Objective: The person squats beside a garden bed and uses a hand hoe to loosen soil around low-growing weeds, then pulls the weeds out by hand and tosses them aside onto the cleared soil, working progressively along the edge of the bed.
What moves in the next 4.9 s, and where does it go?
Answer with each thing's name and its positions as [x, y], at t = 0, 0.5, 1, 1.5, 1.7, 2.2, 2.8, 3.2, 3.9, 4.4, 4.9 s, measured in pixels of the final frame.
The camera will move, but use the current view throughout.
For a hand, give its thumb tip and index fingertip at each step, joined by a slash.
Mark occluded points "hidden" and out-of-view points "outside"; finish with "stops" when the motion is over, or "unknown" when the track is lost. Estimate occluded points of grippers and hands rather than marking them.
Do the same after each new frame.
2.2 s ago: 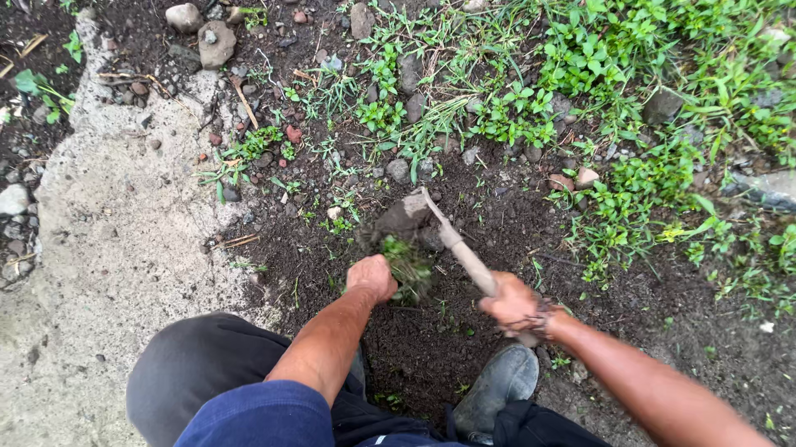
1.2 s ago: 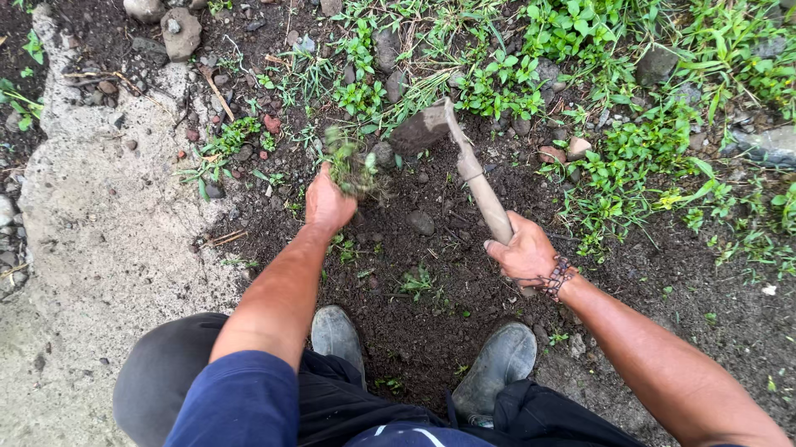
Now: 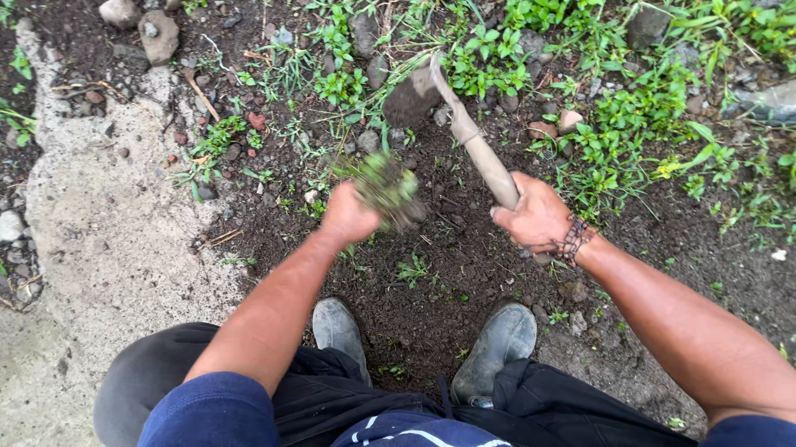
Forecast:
hand hoe with wooden handle: [465, 130] [429, 157] [408, 154] [409, 137] [403, 182] [406, 188] [411, 164] [420, 159] [363, 196] [362, 191] [371, 205]
bunch of green weeds: [388, 190] [425, 248] [277, 157] [307, 147] [322, 160] [353, 227] [305, 179] [359, 190] [280, 193] [289, 193] [262, 195]
left hand: [392, 208]/[389, 201] [392, 253]/[390, 251] [287, 176]/[281, 177] [313, 161]/[298, 147] [324, 175]/[315, 148] [339, 240]/[338, 223] [322, 188]/[300, 176] [335, 211]/[341, 198] [297, 200]/[270, 194] [309, 206]/[284, 200] [280, 199]/[278, 194]
right hand: [496, 214]/[502, 196] [456, 230]/[461, 213] [415, 230]/[416, 215] [412, 219]/[417, 209] [419, 245]/[422, 238] [428, 254]/[431, 239] [425, 236]/[428, 226] [426, 229]/[431, 222] [389, 261]/[392, 249] [385, 258]/[388, 244] [402, 264]/[403, 252]

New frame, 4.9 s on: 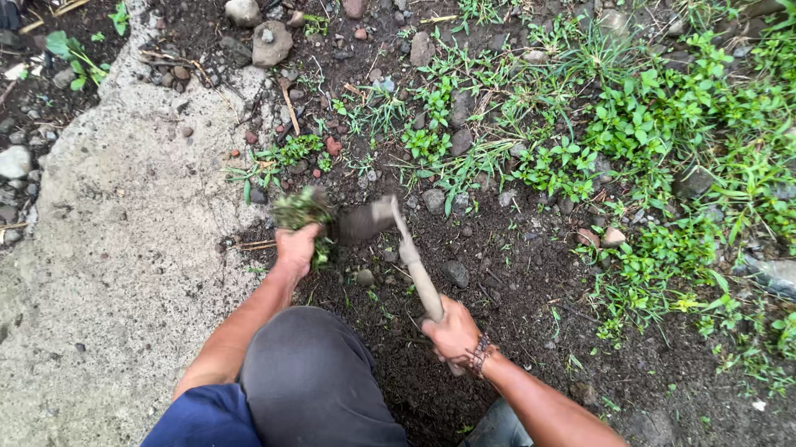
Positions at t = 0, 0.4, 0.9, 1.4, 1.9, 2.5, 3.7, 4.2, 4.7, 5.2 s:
hand hoe with wooden handle: [409, 253] [405, 219] [444, 190] [429, 218] [439, 226] [444, 232] [342, 179] [355, 180] [469, 191] [460, 205]
bunch of green weeds: [302, 211] [285, 193] [323, 208] [270, 198] [338, 156] [353, 183] [269, 164] [277, 169] [330, 190] [328, 168]
left hand: [319, 220]/[317, 214] [309, 206]/[300, 194] [333, 227]/[330, 226] [290, 206]/[288, 199] [321, 163]/[316, 139] [346, 200]/[336, 199] [274, 173]/[269, 179] [296, 191]/[299, 192] [315, 191]/[306, 172] [308, 184]/[309, 182]
right hand: [425, 320]/[426, 308] [408, 287]/[414, 281] [417, 263]/[425, 258] [421, 288]/[426, 280] [429, 293]/[437, 286] [433, 295]/[440, 288] [356, 239]/[362, 227] [370, 248]/[374, 237] [443, 255]/[451, 254] [444, 270]/[452, 270]

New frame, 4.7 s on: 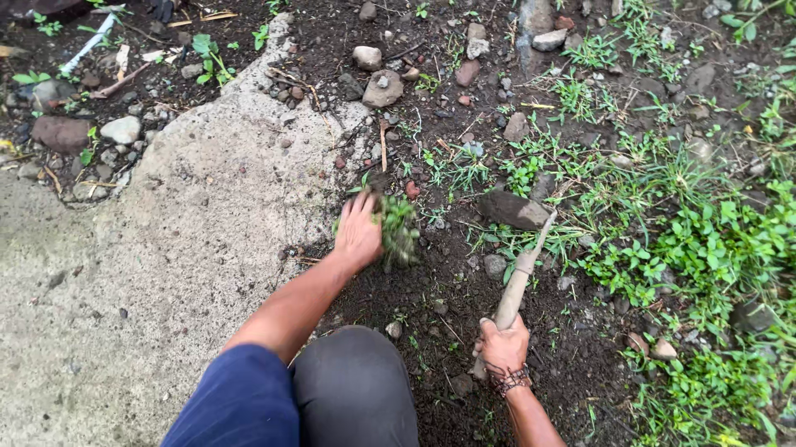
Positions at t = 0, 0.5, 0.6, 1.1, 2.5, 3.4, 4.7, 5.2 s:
hand hoe with wooden handle: [525, 263] [512, 274] [516, 272] [628, 289] [653, 286] [637, 311] [610, 308] [592, 292]
bunch of green weeds: [396, 227] [395, 205] [401, 211] [447, 277] [545, 256] [568, 242] [512, 218] [511, 226]
left hand: [382, 225]/[379, 205] [373, 215]/[374, 213] [380, 230]/[383, 229] [417, 273]/[427, 265] [515, 261]/[525, 243] [545, 250]/[545, 243] [510, 225]/[497, 215] [487, 233]/[482, 240]
right hand: [484, 318]/[492, 319] [482, 333]/[489, 334] [487, 332]/[494, 333] [643, 377]/[661, 361] [604, 333]/[617, 332] [583, 356]/[588, 354] [575, 363]/[582, 358] [551, 348]/[559, 341]

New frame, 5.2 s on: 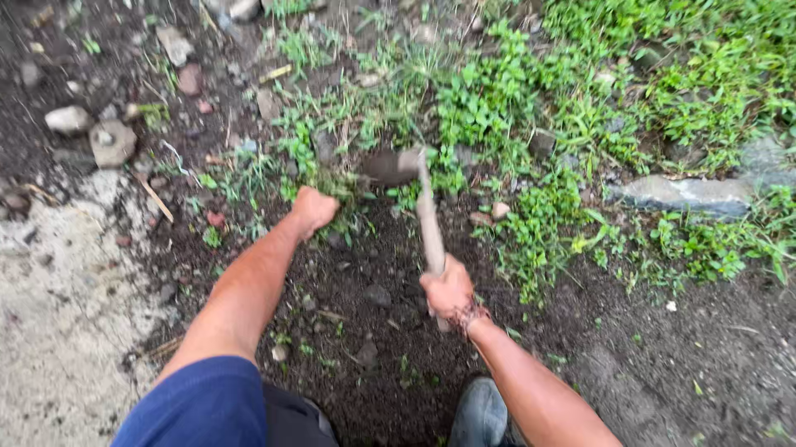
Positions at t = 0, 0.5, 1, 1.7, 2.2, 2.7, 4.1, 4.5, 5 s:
hand hoe with wooden handle: [425, 206] [462, 183] [432, 194] [443, 183] [468, 185] [542, 271] [548, 309] [567, 331] [687, 329]
bunch of green weeds: [341, 192] [343, 194] [338, 194] [308, 223] [343, 192] [283, 150] [536, 217] outside hidden
left hand: [324, 212]/[326, 220] [341, 201]/[332, 210] [336, 209]/[339, 210] [306, 239]/[302, 241] [360, 215]/[315, 191] [314, 171]/[294, 173] [549, 206]/[550, 207] outside [454, 271]/[444, 230]
right hand: [423, 273]/[429, 262] [432, 255]/[437, 247] [424, 263]/[427, 255] [426, 262]/[434, 255] [467, 265]/[472, 250] [547, 339]/[554, 323] [526, 364]/[532, 352] [536, 396]/[539, 370] [603, 336]/[608, 342]

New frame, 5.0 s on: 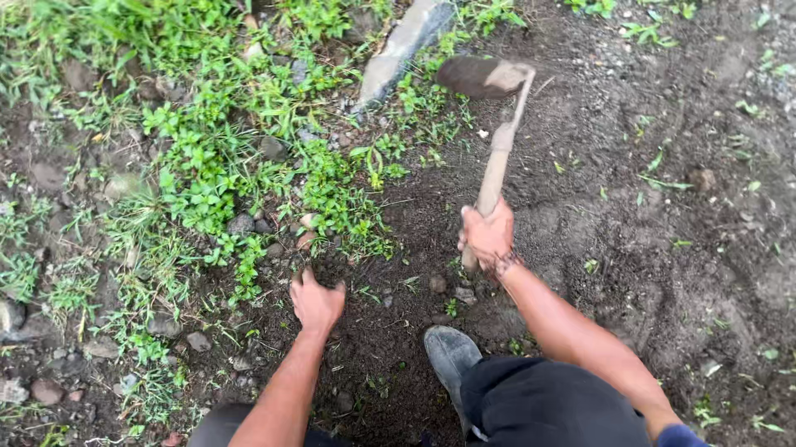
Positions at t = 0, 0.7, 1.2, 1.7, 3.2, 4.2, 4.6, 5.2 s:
hand hoe with wooden handle: [502, 140] [508, 140] [527, 110] [583, 102] [484, 160] [497, 159] [522, 194] [491, 172]
left hand: [345, 281]/[308, 266] [357, 314]/[322, 290] [354, 311]/[321, 292] [351, 305]/[322, 292] [356, 304]/[325, 294] [354, 308]/[323, 297] [359, 305]/[330, 302] [382, 263]/[350, 250]
right hand: [464, 211]/[474, 208] [482, 189]/[487, 186] [491, 166]/[496, 168] [508, 164]/[517, 164] [467, 217]/[472, 214] [469, 222]/[476, 221] [491, 249]/[496, 254] [466, 243]/[466, 245]

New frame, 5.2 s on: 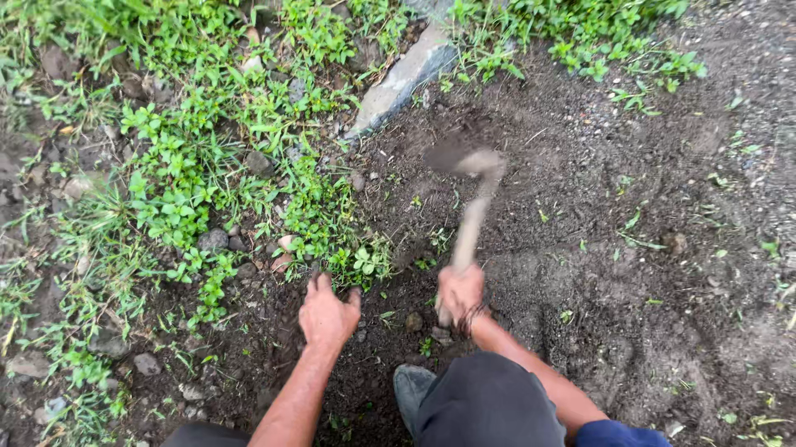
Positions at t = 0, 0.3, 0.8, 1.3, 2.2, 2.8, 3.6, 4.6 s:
hand hoe with wooden handle: [476, 211] [512, 228] [509, 238] [435, 222] [436, 229] [438, 186] [410, 174] [381, 217]
left hand: [359, 291]/[327, 274] [406, 294]/[382, 251] [394, 278]/[396, 247] [366, 265]/[335, 231] [342, 239]/[318, 209] [337, 225]/[309, 188] [309, 219]/[306, 211] [315, 235]/[310, 225]
right hand: [445, 278]/[445, 281] [466, 287]/[468, 291] [458, 303]/[464, 302] [432, 287]/[438, 284] [434, 293]/[440, 291] [410, 264]/[417, 261] [397, 257]/[401, 251] [397, 282]/[401, 275]

